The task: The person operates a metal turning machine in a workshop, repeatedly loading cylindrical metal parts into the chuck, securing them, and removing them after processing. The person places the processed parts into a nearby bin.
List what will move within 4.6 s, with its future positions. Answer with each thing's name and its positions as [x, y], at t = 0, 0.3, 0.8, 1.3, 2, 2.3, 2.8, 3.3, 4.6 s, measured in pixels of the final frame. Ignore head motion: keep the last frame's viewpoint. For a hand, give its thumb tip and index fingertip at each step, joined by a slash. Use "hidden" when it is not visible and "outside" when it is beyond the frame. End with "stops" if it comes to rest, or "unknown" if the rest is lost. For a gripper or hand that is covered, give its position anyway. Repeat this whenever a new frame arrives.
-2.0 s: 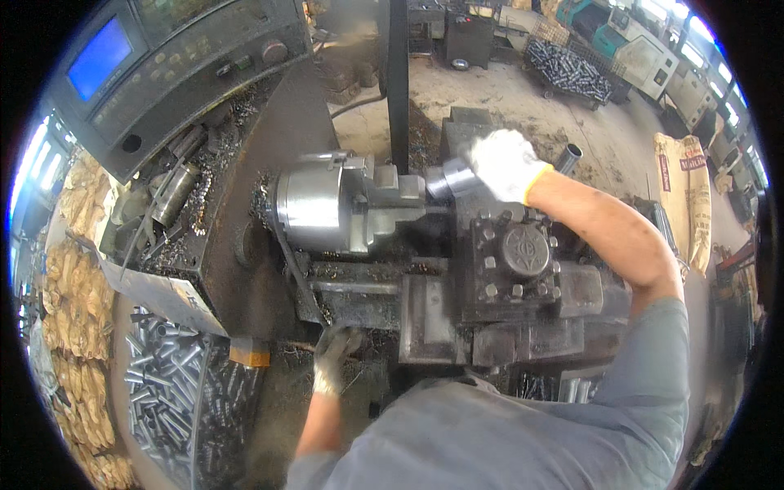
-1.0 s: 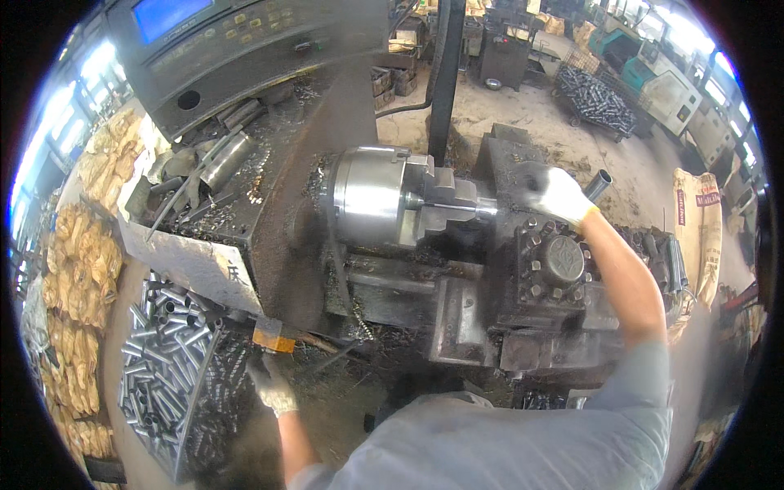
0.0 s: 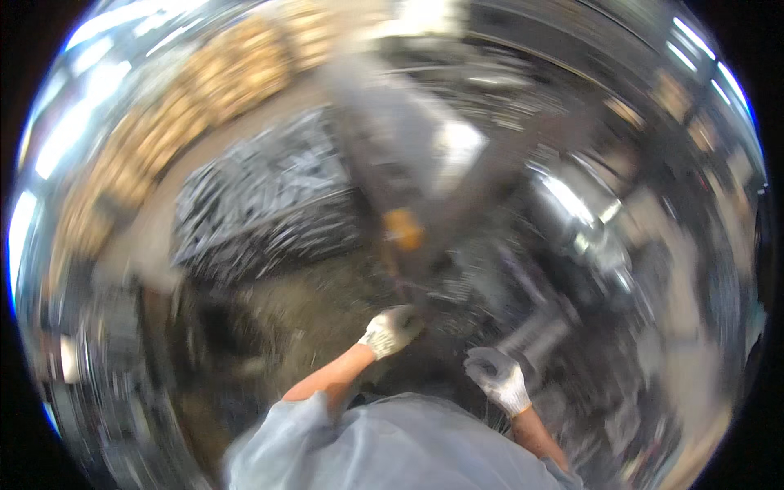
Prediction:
flared steel tube: hidden hidden hidden hidden [237, 220] [233, 225] [162, 285] [172, 438] [162, 477]
flared steel tube: hidden hidden hidden hidden [247, 223] [245, 225] [177, 299] [181, 456] outside
left hand: [421, 323]/[419, 315] [252, 485]/[257, 488] outside [264, 437]/[270, 436] [227, 345]/[233, 353] [227, 324]/[232, 332] [162, 317]/[174, 294] [168, 444]/[166, 455] outside
right hand: [470, 369]/[472, 352] [333, 364]/[332, 355] [270, 397]/[272, 389] [241, 327]/[242, 322] [236, 207]/[242, 209] [229, 217]/[237, 212] [170, 292]/[165, 288] [183, 441]/[178, 443] outside

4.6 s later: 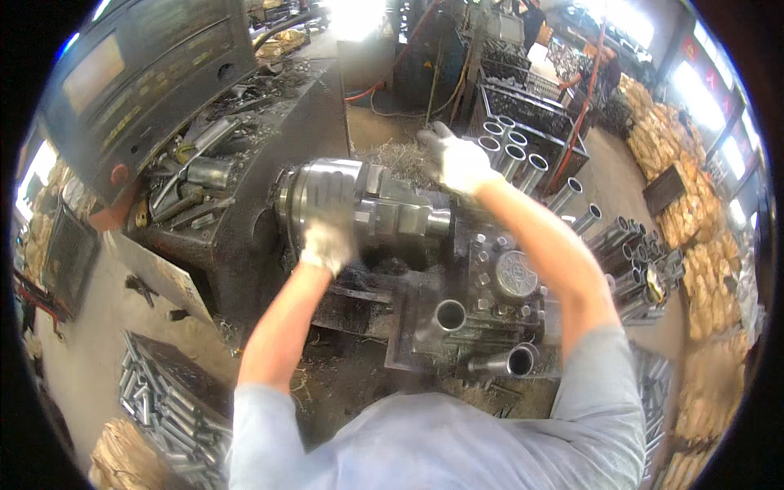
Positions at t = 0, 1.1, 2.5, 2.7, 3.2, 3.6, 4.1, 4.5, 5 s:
flared steel tube: [436, 222] [407, 297] [353, 385] [350, 371] [393, 310] [440, 220] [430, 217] [439, 217] [439, 217]
steel half sleeve: hidden hidden [408, 347] [406, 345] [408, 308] hidden hidden hidden hidden
left hand: [357, 228]/[347, 173] [409, 327]/[396, 261] [316, 348]/[359, 347] [307, 331]/[351, 336] [351, 315]/[361, 295] [277, 364]/[286, 358] [221, 359]/[235, 365] [205, 338]/[187, 332] [180, 157]/[157, 128]
right hand: [428, 163]/[434, 146] [451, 335]/[462, 286] [444, 389]/[449, 370] [403, 355]/[412, 340] [433, 341]/[428, 270] [453, 244]/[452, 223] [446, 241]/[452, 231] [562, 242]/[565, 224] [550, 380]/[555, 362]

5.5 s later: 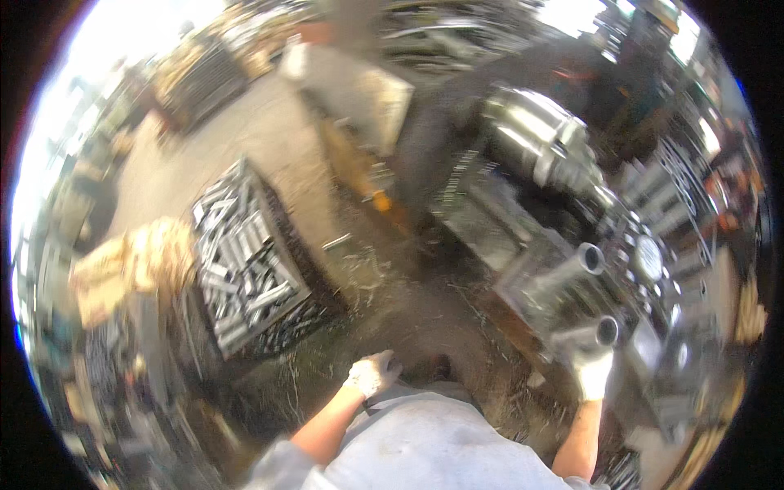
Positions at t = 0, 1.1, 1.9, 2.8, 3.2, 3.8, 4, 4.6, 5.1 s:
flared steel tube: hidden outside outside outside outside [219, 380] [196, 287] hidden hidden
flared steel tube: [586, 337] [182, 479] [185, 482] [185, 482] [185, 482] [185, 482] [185, 482] [185, 482] outside
left hand: [402, 369]/[392, 358] outside outside outside outside outside outside outside outside
right hand: [568, 343]/[572, 334] [203, 482]/[197, 473] outside outside/[143, 489] outside [242, 380]/[247, 373] [205, 293]/[213, 288] [167, 366]/[163, 354] outside

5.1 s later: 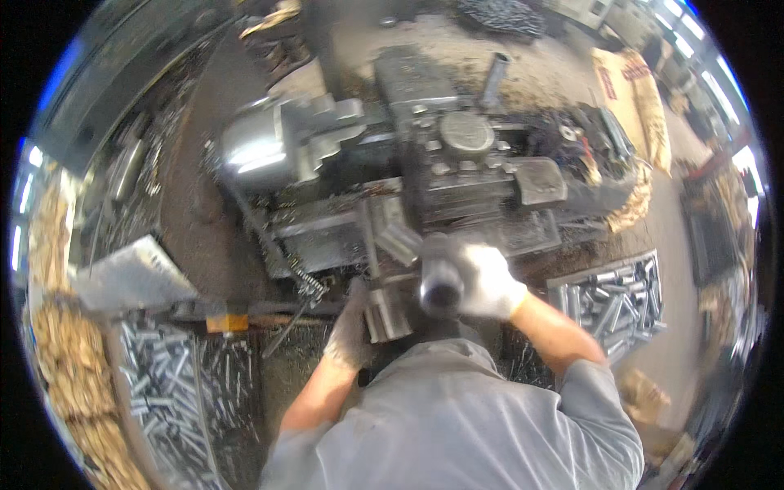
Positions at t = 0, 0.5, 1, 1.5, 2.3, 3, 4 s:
flared steel tube: [441, 279] [322, 253] [375, 88] [378, 123] [370, 116] [370, 116] hidden
steel half sleeve: [398, 243] [354, 224] [384, 89] hidden hidden hidden hidden
steel half sleeve: [387, 315] [315, 261] hidden hidden hidden hidden hidden
left hand: [355, 278]/[388, 281] [280, 232]/[310, 219] [366, 225]/[353, 210] [245, 355]/[257, 348] [232, 341]/[239, 339] [178, 78]/[161, 50] outside
right hand: [431, 282]/[422, 249] [368, 233]/[377, 225] [412, 86]/[393, 65] [392, 149]/[388, 130] [396, 108]/[389, 88] [502, 143]/[392, 123] outside

